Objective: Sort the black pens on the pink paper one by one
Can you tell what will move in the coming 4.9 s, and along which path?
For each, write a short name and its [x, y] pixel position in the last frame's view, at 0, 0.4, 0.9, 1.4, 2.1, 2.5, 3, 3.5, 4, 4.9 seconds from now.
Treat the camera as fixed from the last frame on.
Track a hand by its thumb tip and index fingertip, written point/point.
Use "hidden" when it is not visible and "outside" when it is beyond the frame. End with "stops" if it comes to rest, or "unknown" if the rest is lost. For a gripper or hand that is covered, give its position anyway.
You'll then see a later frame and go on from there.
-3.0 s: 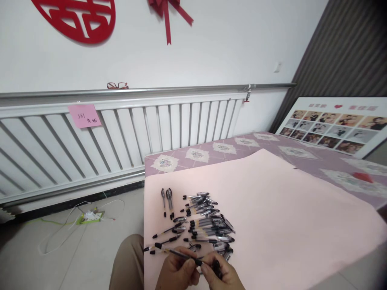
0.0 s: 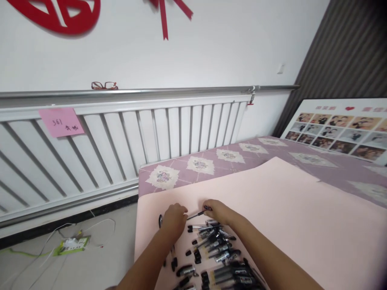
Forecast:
black gel pen: [192, 217] [193, 215] [197, 214] [197, 214] [197, 214] [198, 214] [195, 214] [194, 217] [185, 222] [185, 222]
clear pen cap with black clip: [208, 209] [201, 211] [207, 208] [203, 210] [202, 207] [207, 205] [202, 209] [204, 203] [198, 201] [201, 210]
left hand: [186, 215]/[189, 213] [195, 216]/[194, 213] [193, 217]/[193, 215] [195, 216]/[195, 215] [194, 215]/[195, 215] [194, 215]/[195, 215] [195, 216]/[194, 212] [191, 214]/[190, 209] [134, 224]/[134, 225] [140, 215]/[143, 216]
right hand: [206, 213]/[204, 213] [201, 215]/[197, 214] [206, 211]/[203, 212] [203, 213]/[200, 212] [203, 208]/[200, 209] [202, 206]/[203, 203] [201, 211]/[199, 210] [200, 204]/[201, 205] [199, 202]/[193, 197] [198, 201]/[196, 203]

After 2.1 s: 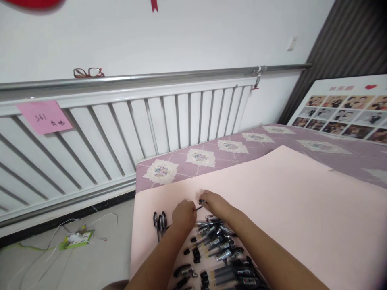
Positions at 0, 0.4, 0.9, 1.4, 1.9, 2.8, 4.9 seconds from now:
black gel pen: [197, 209] [198, 209] [195, 209] [193, 212] [183, 219] stops
clear pen cap with black clip: [203, 201] [208, 200] [203, 204] [205, 197] [196, 196] [197, 205] [202, 209]
left hand: [193, 210]/[194, 210] [194, 211]/[195, 210] [195, 212]/[194, 207] [190, 210]/[188, 205] [128, 223]/[129, 224] [135, 213]/[139, 213] unknown
right hand: [203, 203]/[200, 204] [203, 201]/[203, 198] [201, 206]/[199, 205] [200, 199]/[201, 200] [198, 197]/[193, 192] [197, 196]/[196, 197] unknown

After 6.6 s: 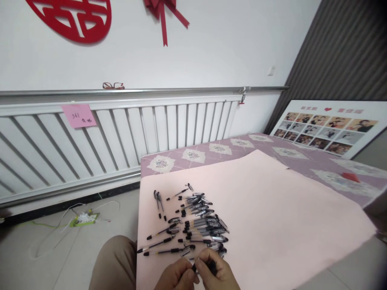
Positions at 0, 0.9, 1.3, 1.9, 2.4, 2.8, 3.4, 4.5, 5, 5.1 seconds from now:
black gel pen: [194, 268] [194, 266] [194, 266] [191, 266] [194, 265] [191, 265] [194, 266] [199, 269] [182, 251] [174, 244]
clear pen cap with black clip: [212, 266] [211, 265] [211, 266] [213, 264] [216, 261] [210, 267] [212, 262] [218, 257] [209, 242] [208, 239]
left hand: [195, 269]/[197, 283] [192, 270]/[195, 279] [191, 272]/[194, 279] [189, 270]/[191, 279] [191, 274]/[199, 258] [193, 267]/[193, 272] [196, 269]/[194, 273] [203, 270]/[198, 279] [185, 248]/[182, 257] [177, 241]/[175, 250]
right hand: [195, 257]/[196, 266] [196, 256]/[195, 261] [195, 257]/[197, 267] [197, 255]/[195, 255] [201, 252]/[198, 250] [194, 258]/[191, 257] [211, 237]/[207, 239] [205, 246]/[200, 246] unknown

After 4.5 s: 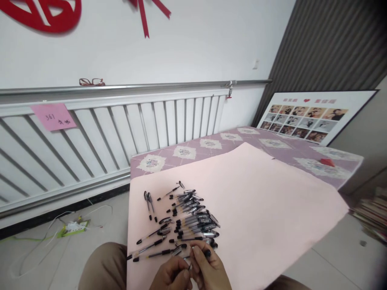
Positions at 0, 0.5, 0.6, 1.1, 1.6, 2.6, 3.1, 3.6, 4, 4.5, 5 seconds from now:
black gel pen: [189, 267] [172, 251] [164, 245] [154, 192] [163, 182] [168, 186] [166, 185] [163, 187] stops
clear pen cap with black clip: [207, 254] [197, 238] [196, 235] [188, 223] [183, 181] [170, 176] [174, 169] [177, 170] [170, 175] [169, 177] [163, 175]
left hand: [193, 269]/[188, 278] [174, 249]/[171, 258] [165, 243]/[164, 251] [154, 189]/[154, 194] [167, 170]/[167, 173] [165, 186]/[165, 182] [158, 185]/[159, 184] [140, 182]/[142, 182] [141, 180]/[143, 180] [143, 183]/[145, 182] [140, 184]/[143, 183]

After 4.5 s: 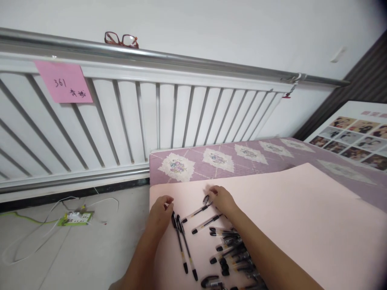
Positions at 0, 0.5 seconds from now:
right hand: [208, 192]/[208, 195] [190, 245]/[186, 241]

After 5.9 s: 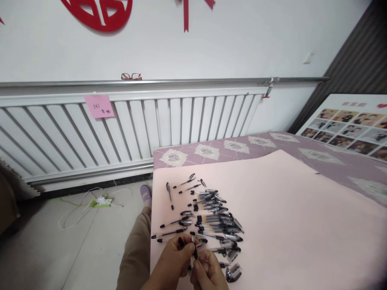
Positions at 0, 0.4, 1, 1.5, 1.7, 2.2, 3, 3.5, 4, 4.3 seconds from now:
black gel pen: [195, 251] [188, 260] [192, 262] [193, 261] [193, 262] [191, 265] [185, 254] [181, 248] [164, 207] [175, 207]
clear pen cap with black clip: [181, 242] [180, 243] [185, 251] [185, 249] [185, 249] [183, 249] [183, 243] [183, 240] [187, 202] [184, 201]
left hand: [195, 241]/[195, 243] [194, 242]/[194, 246] [198, 257]/[194, 258] [195, 258]/[194, 254] [195, 257]/[194, 254] [197, 251]/[193, 255] unknown

